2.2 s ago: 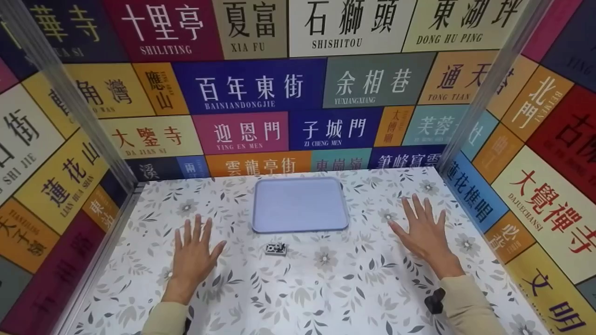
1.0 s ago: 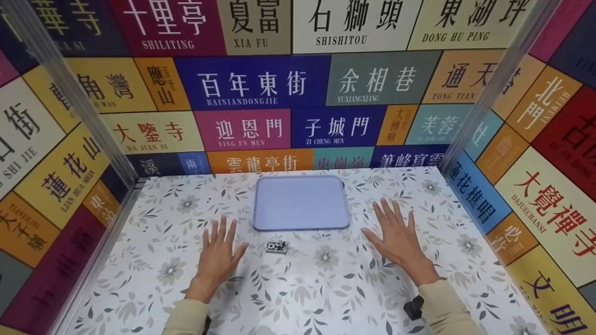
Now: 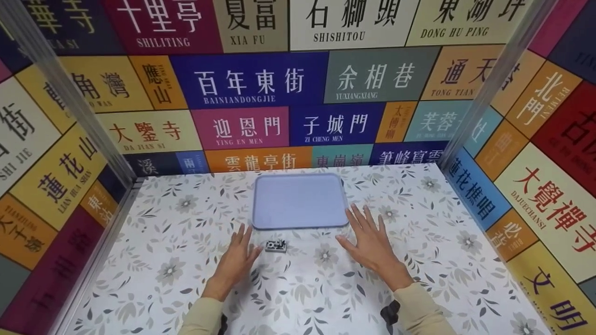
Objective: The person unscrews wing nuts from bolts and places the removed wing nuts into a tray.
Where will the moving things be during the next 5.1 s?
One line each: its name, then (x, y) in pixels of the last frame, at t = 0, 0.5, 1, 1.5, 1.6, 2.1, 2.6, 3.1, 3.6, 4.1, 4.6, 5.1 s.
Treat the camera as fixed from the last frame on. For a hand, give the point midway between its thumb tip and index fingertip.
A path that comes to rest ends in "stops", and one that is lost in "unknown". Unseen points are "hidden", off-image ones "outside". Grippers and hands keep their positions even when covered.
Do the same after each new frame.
left hand: (261, 232) (269, 232) (276, 236) (277, 239) (278, 239) (280, 238) (282, 238) (283, 241) (288, 242) stops
right hand: (348, 219) (339, 221) (331, 224) (323, 226) (321, 227) (315, 231) (314, 232) (313, 232) (306, 234) (300, 235) (295, 235) (292, 237)

